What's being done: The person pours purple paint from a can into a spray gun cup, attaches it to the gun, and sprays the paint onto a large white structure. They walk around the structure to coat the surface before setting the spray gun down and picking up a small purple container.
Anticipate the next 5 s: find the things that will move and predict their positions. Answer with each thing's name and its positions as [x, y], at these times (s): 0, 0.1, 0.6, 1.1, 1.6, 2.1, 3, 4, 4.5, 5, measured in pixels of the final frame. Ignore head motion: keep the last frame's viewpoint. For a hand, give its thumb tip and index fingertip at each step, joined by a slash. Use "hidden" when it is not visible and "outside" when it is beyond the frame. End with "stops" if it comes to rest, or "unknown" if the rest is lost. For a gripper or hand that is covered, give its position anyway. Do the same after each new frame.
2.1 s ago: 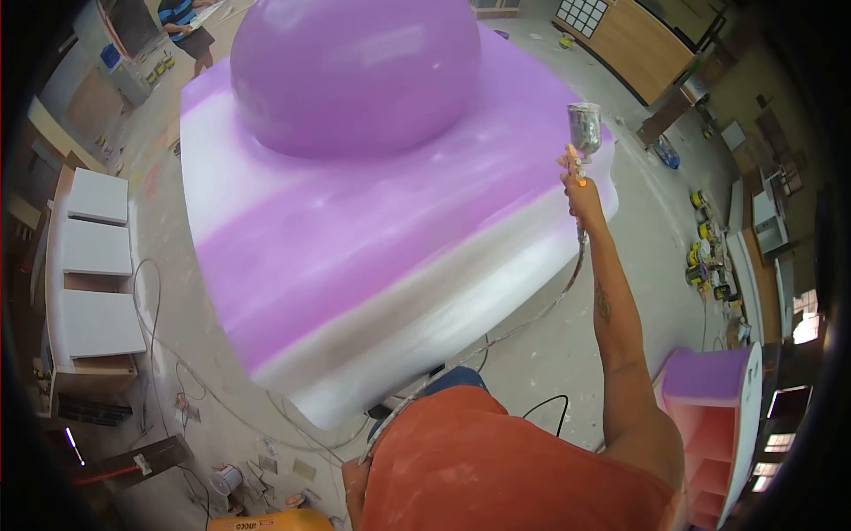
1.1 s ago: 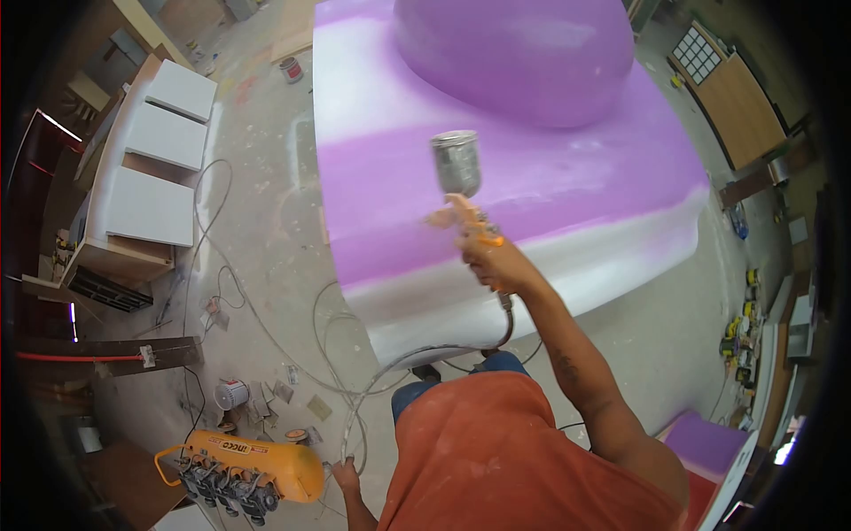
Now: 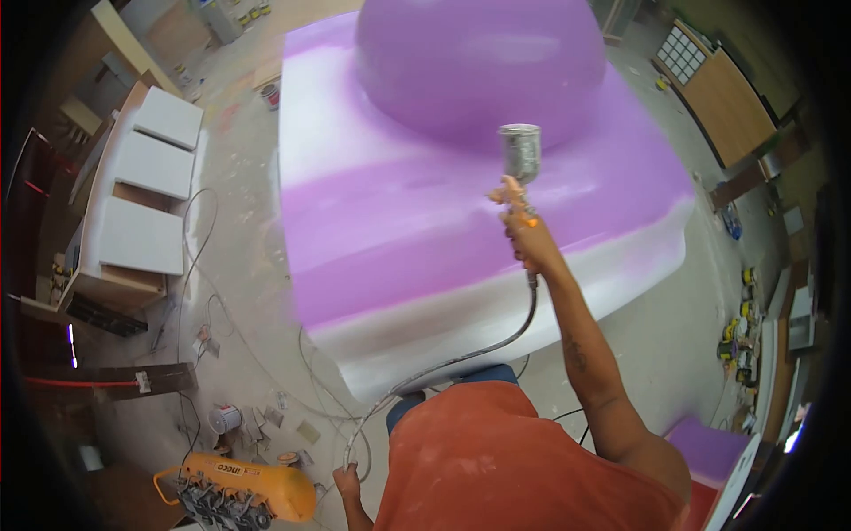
orange spray gun with metal cup: [517, 186] [454, 194] [421, 197] [643, 167] [610, 169] [419, 219] [689, 252] [465, 469] [354, 378] [258, 234]
grey air hose: [445, 364] [411, 375] [389, 375] [553, 327] [528, 344] [410, 380] [548, 359] [369, 470] [272, 442] [230, 384]
left hand: [354, 463]/[355, 475] [342, 477]/[343, 487] [324, 484]/[323, 490] [397, 441]/[389, 454] [381, 457]/[378, 467] [337, 461]/[333, 467] [400, 447]/[396, 458] [301, 496]/[301, 500] [198, 422]/[202, 433] [179, 377]/[178, 388]
right hand: [504, 214]/[507, 226] [443, 227]/[450, 236] [410, 229]/[421, 237] [628, 179]/[628, 189] [598, 190]/[600, 200] [425, 259]/[414, 235] [674, 262]/[685, 244] [442, 493]/[443, 475] [340, 409]/[344, 398] [250, 264]/[262, 267]

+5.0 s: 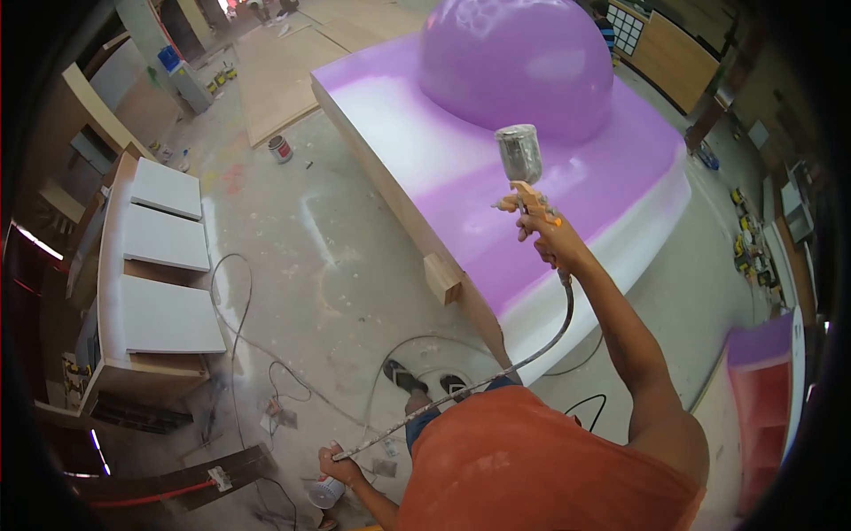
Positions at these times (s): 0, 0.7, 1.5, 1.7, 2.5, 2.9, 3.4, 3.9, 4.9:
orange spray gun with metal cup: [527, 190] [437, 153] [529, 109] [524, 108] [443, 145] [520, 118] [554, 115] [500, 141] [545, 128]
grey air hose: [476, 386] [390, 305] [449, 265] [443, 265] [403, 292] [437, 272] [454, 260] [423, 290] [442, 273]
left hand: [330, 442]/[333, 457] [272, 358]/[267, 371] [314, 317]/[303, 330] [305, 321]/[294, 334] [248, 343]/[251, 354] [280, 327]/[276, 341] [296, 316]/[285, 326] [275, 317]/[271, 330] [285, 317]/[276, 330]
right hand: [523, 219]/[522, 226] [437, 174]/[440, 182] [523, 129]/[531, 138] [518, 128]/[526, 139] [446, 164]/[455, 174] [515, 139]/[521, 148] [545, 133]/[549, 140] [501, 160]/[503, 166] [536, 149]/[543, 159]

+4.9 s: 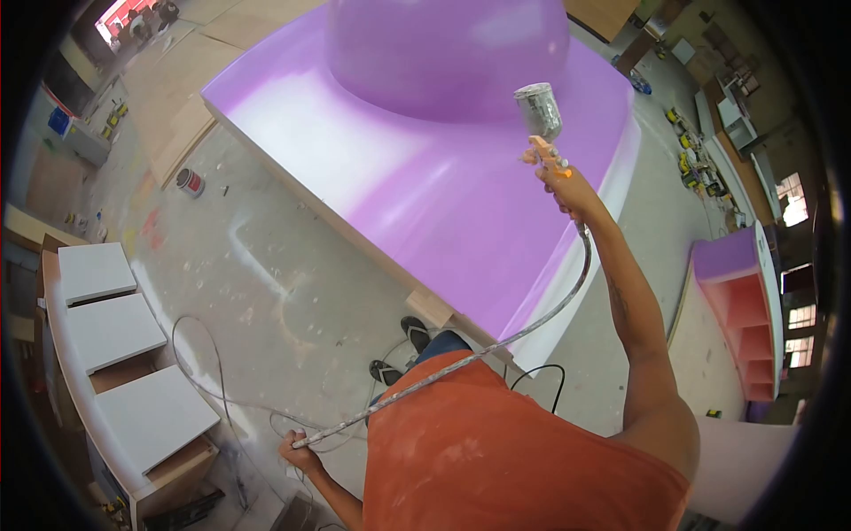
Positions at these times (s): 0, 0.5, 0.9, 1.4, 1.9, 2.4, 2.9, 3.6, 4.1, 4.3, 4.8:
orange spray gun with metal cup: [545, 143] [520, 118] [437, 167] [416, 160] [329, 146] [211, 164] [211, 94] [249, 54] [231, 38] [247, 46] [369, 94]
grey air hose: [468, 360] [464, 342] [437, 374] [369, 383] [200, 294] [127, 211] [161, 143] [182, 142] [174, 135] [178, 136] [213, 161]
left hand: [299, 431]/[297, 447] [308, 426]/[302, 443] [289, 446]/[293, 460] [202, 424]/[216, 435] [109, 295]/[118, 303] [94, 158]/[97, 157] [139, 83]/[141, 82] [174, 150]/[170, 150] [171, 146]/[165, 146] [172, 142]/[167, 142] [186, 155]/[181, 154]
right hand: [538, 172]/[546, 183] [517, 146]/[527, 160] [453, 196]/[453, 198] [415, 198]/[407, 174] [308, 180]/[315, 171] [189, 189]/[201, 184] [189, 113]/[198, 110] [236, 65]/[240, 74] [219, 48]/[222, 57] [235, 58]/[238, 64] [350, 103]/[352, 115]

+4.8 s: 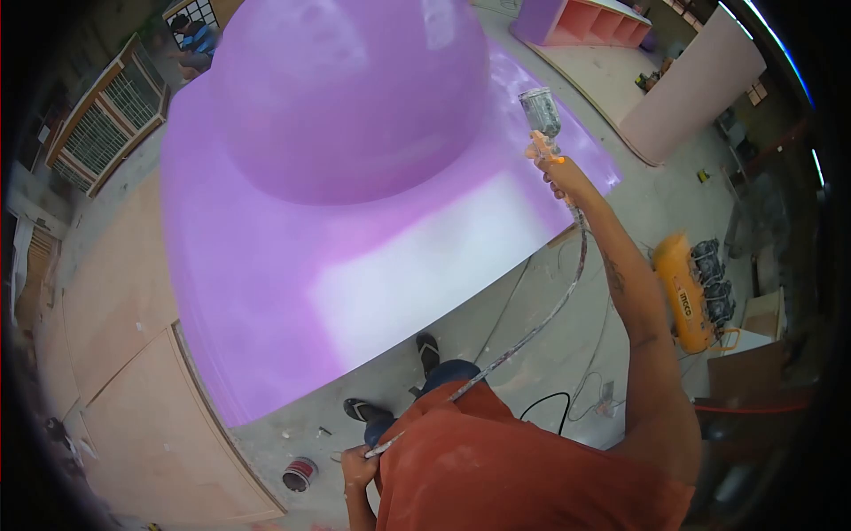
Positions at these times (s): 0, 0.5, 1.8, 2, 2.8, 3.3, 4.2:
orange spray gun with metal cup: [544, 141] [510, 159] [554, 129] [500, 159] [260, 256] [456, 201] [552, 154]
grey air hose: [499, 362] [468, 383] [499, 352] [470, 378] [352, 449] [408, 421] [511, 358]
left hand: [378, 449]/[370, 459] [355, 462]/[350, 472] [383, 450]/[377, 456] [359, 459]/[353, 470] [311, 506]/[309, 514] [321, 478]/[318, 486] [379, 442]/[368, 454]
right hand: [535, 162]/[540, 169] [502, 185]/[504, 189] [541, 154]/[547, 163] [493, 187]/[498, 193] [261, 286]/[276, 290] [434, 232]/[439, 235] [544, 176]/[548, 185]

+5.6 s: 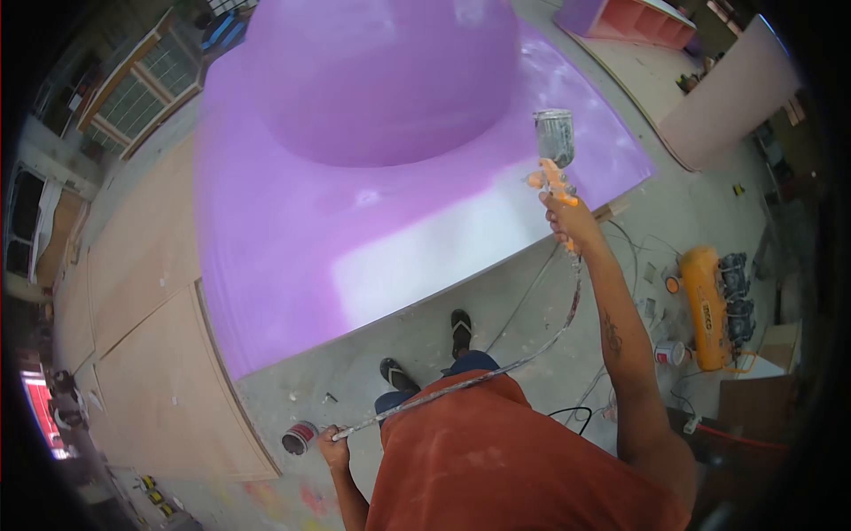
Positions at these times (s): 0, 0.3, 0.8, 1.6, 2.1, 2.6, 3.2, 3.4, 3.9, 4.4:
orange spray gun with metal cup: [555, 170] [623, 143] [424, 238] [628, 172] [533, 213] [445, 268] [621, 188] [532, 234] [427, 302] [635, 211]
grey air hose: [481, 378] [540, 336] [419, 409] [550, 358] [479, 396] [438, 420] [535, 374] [474, 406] [417, 434] [542, 378]
left hand: [343, 429]/[335, 442] [393, 408]/[383, 420] [311, 452]/[311, 463] [402, 418]/[396, 427] [355, 437]/[353, 447] [343, 455]/[337, 464] [408, 415]/[394, 422] [358, 432]/[349, 441] [312, 451]/[307, 461] [410, 412]/[400, 421]
right hand: [541, 196]/[548, 207] [606, 161]/[608, 175] [423, 277]/[437, 280] [614, 193]/[616, 200] [526, 246]/[534, 253] [446, 308]/[458, 312] [603, 210]/[604, 218] [521, 269]/[524, 272] [429, 339]/[446, 345] [616, 234]/[617, 242]

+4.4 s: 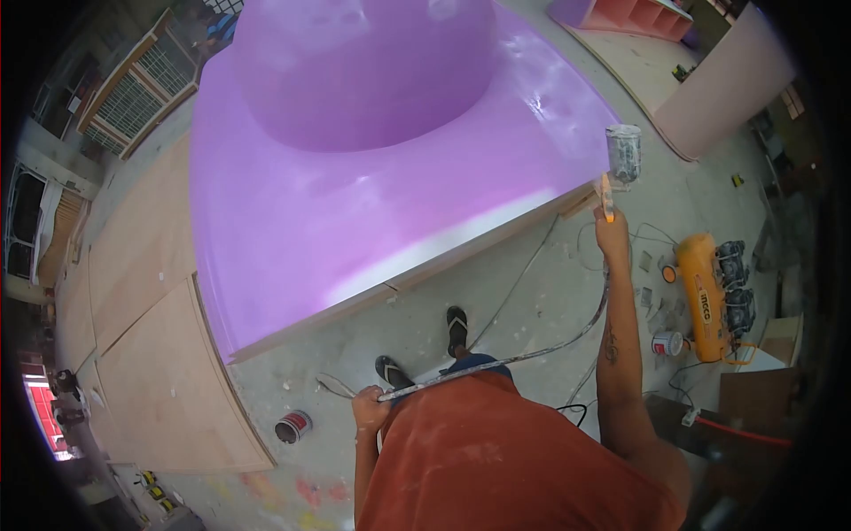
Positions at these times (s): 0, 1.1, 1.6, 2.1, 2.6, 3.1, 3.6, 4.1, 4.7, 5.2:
orange spray gun with metal cup: [613, 185] [538, 250] [646, 182] [507, 266] [359, 324] [625, 193] [399, 272] [451, 243] [557, 176] [344, 240]
grey air hose: [519, 357] [460, 410] [560, 361] [468, 411] [394, 433] [537, 377] [419, 409] [429, 404] [512, 352] [399, 382]
left hand: [388, 392]/[378, 401] [346, 417]/[340, 427] [435, 396]/[428, 401] [364, 426]/[360, 431] [328, 446]/[324, 453] [401, 401]/[395, 407] [339, 424]/[336, 433] [332, 417]/[327, 425] [392, 379]/[386, 387] [342, 404]/[336, 413]
right hand: [593, 208]/[595, 216] [521, 286]/[531, 294] [632, 200]/[632, 207] [504, 301]/[514, 307] [369, 362]/[384, 365] [608, 222]/[612, 227] [401, 310]/[417, 313] [445, 282]/[461, 289] [546, 210]/[548, 189] [354, 278]/[366, 280]

